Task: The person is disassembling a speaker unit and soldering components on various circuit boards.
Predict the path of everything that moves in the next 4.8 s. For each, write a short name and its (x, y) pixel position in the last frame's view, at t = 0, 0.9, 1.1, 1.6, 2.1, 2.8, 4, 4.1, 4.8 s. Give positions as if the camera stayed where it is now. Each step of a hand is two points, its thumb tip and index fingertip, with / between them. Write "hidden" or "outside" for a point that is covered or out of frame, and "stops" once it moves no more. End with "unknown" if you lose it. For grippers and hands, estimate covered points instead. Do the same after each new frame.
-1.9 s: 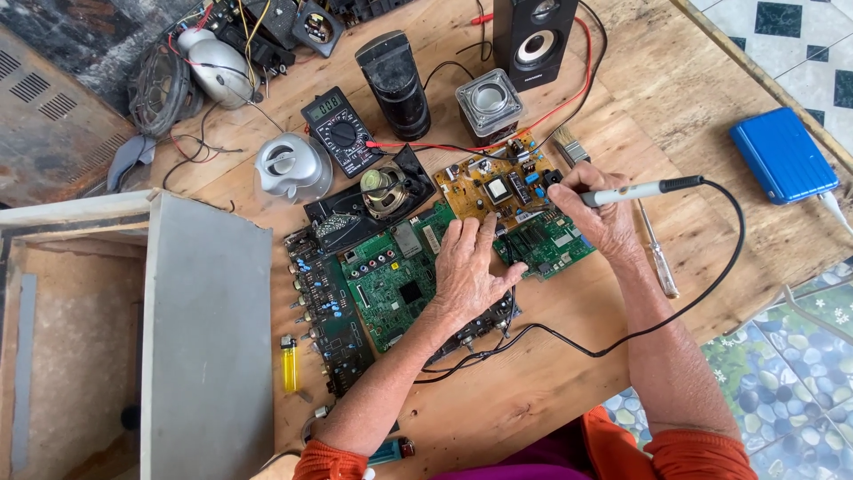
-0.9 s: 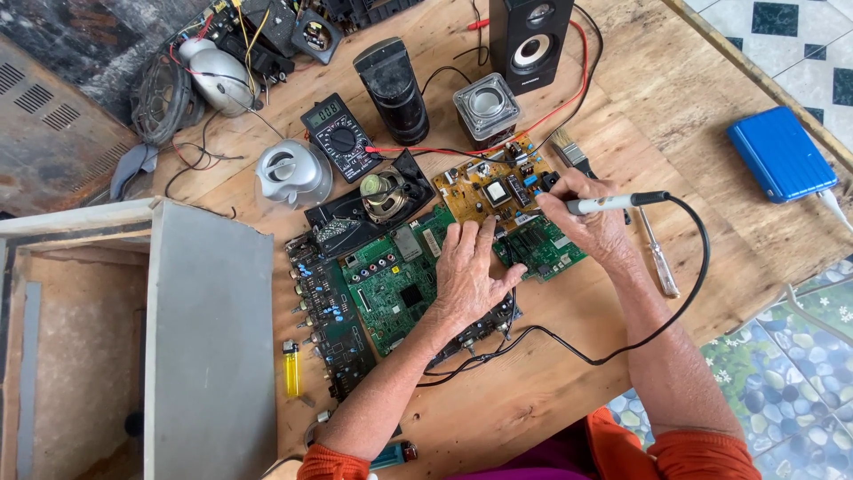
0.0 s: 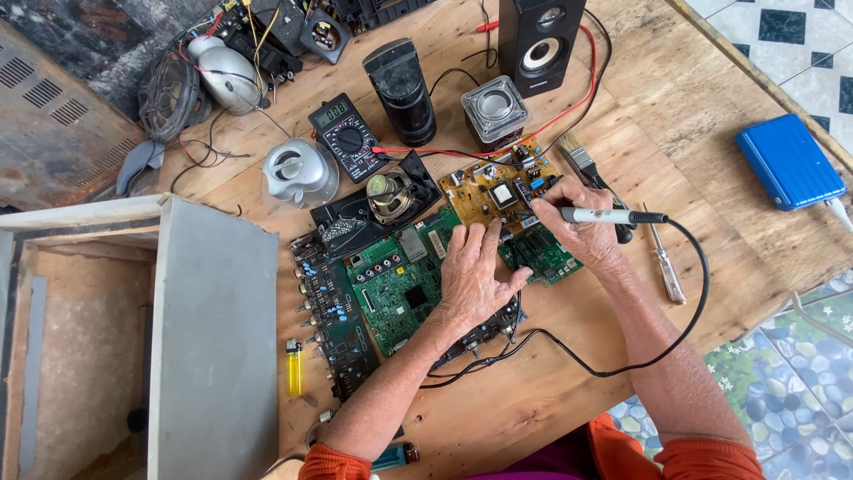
white and black soldering iron: (585, 216) (604, 195) (604, 195) (604, 197) (604, 198) (625, 197) (625, 196) (629, 195) (615, 201)
right hand: (540, 199)/(557, 211) (547, 188)/(555, 204) (548, 188)/(554, 202) (544, 186)/(557, 212) (550, 189)/(556, 204) (571, 179)/(578, 195) (578, 179)/(587, 196) (582, 178)/(590, 194) (574, 181)/(587, 198)

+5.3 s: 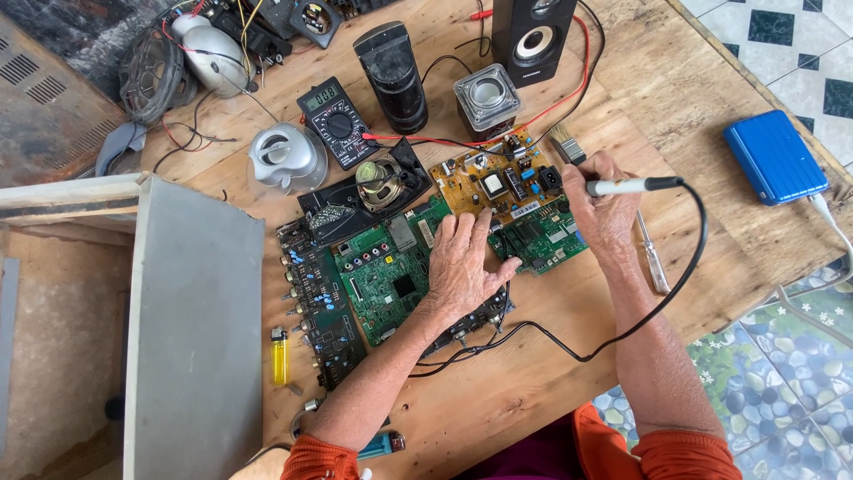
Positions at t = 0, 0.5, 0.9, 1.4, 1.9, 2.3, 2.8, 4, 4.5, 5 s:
right hand: (567, 168)/(580, 184) (567, 166)/(580, 184) (561, 169)/(576, 186) (561, 169)/(576, 186) (563, 168)/(578, 185) (563, 168)/(577, 184) (551, 170)/(564, 182) (561, 156)/(570, 174) (561, 152)/(569, 167) (558, 152)/(567, 165)

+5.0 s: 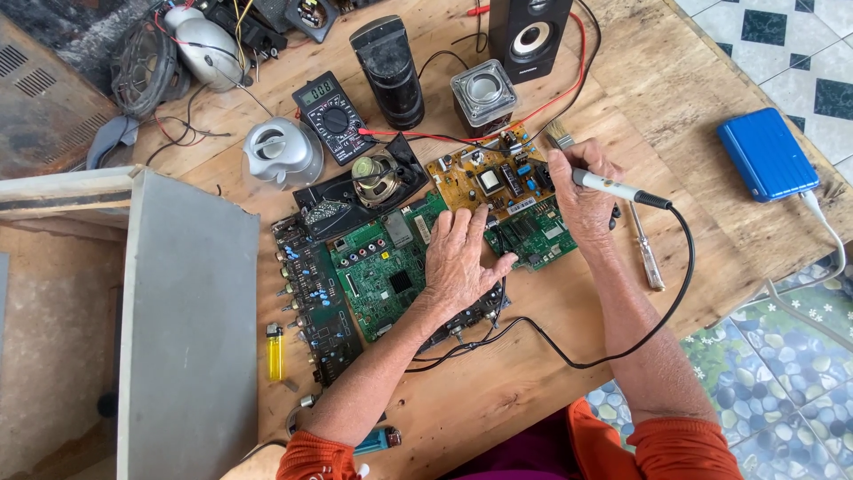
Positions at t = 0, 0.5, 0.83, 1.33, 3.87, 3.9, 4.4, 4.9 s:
white and black soldering iron: (594, 183) (590, 191) (545, 207) (503, 227) (459, 258) (459, 258) (459, 261) (470, 245)
left hand: (511, 256)/(484, 206) (512, 256)/(484, 208) (513, 255)/(484, 207) (483, 252)/(472, 221) unknown
right hand: (554, 148)/(562, 161) (541, 158)/(553, 165) (500, 191)/(512, 176) (485, 213)/(474, 203) (471, 230)/(453, 223) (471, 230)/(453, 224) (468, 232)/(454, 233) (481, 225)/(462, 215)

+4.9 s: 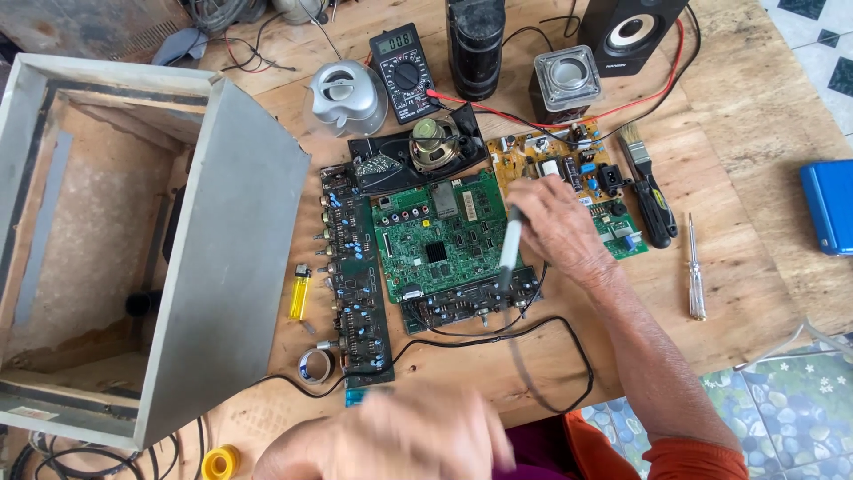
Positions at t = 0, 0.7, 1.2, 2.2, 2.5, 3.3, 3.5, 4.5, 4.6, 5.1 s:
white and black soldering iron: (513, 229) (573, 186) (567, 188) (564, 198) (563, 198) (555, 205) stops
right hand: (529, 212)/(514, 196) (542, 172)/(544, 155) (537, 173)/(539, 159) (534, 180)/(535, 170) (534, 182)/(533, 171) (530, 186)/(528, 176) (531, 185)/(528, 176) (531, 189)/(527, 181) stops

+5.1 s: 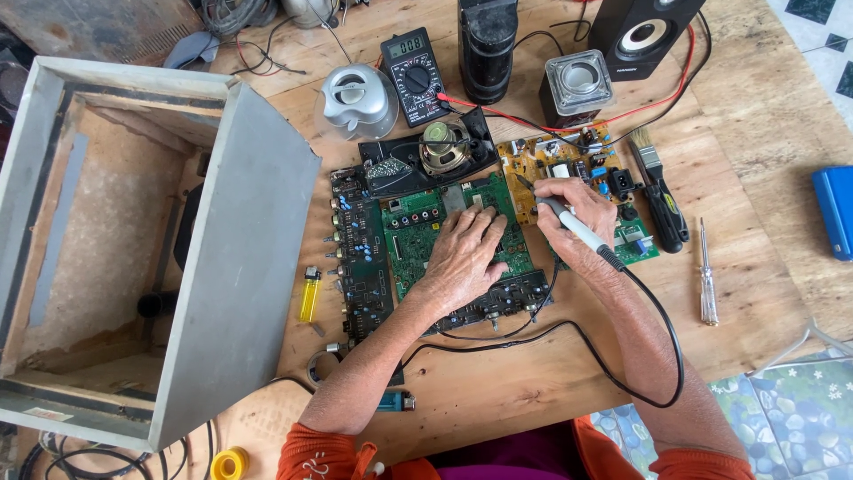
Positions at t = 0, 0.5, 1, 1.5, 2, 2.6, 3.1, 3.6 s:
white and black soldering iron: (568, 219) (566, 225) (553, 233) (546, 234) (546, 233) (544, 238) stops
left hand: (502, 269)/(503, 220) (502, 268)/(502, 219) (493, 269)/(482, 216) (495, 270)/(482, 220) (495, 270)/(483, 222) (495, 271)/(484, 223) (492, 274)/(481, 223) (490, 273)/(480, 216)
right hand: (544, 199)/(538, 192) (541, 203)/(536, 197) (522, 212)/(519, 202) (512, 217)/(513, 201) (516, 216)/(513, 202) (511, 221)/(509, 207) (514, 222)/(513, 209) (515, 229)/(510, 221)

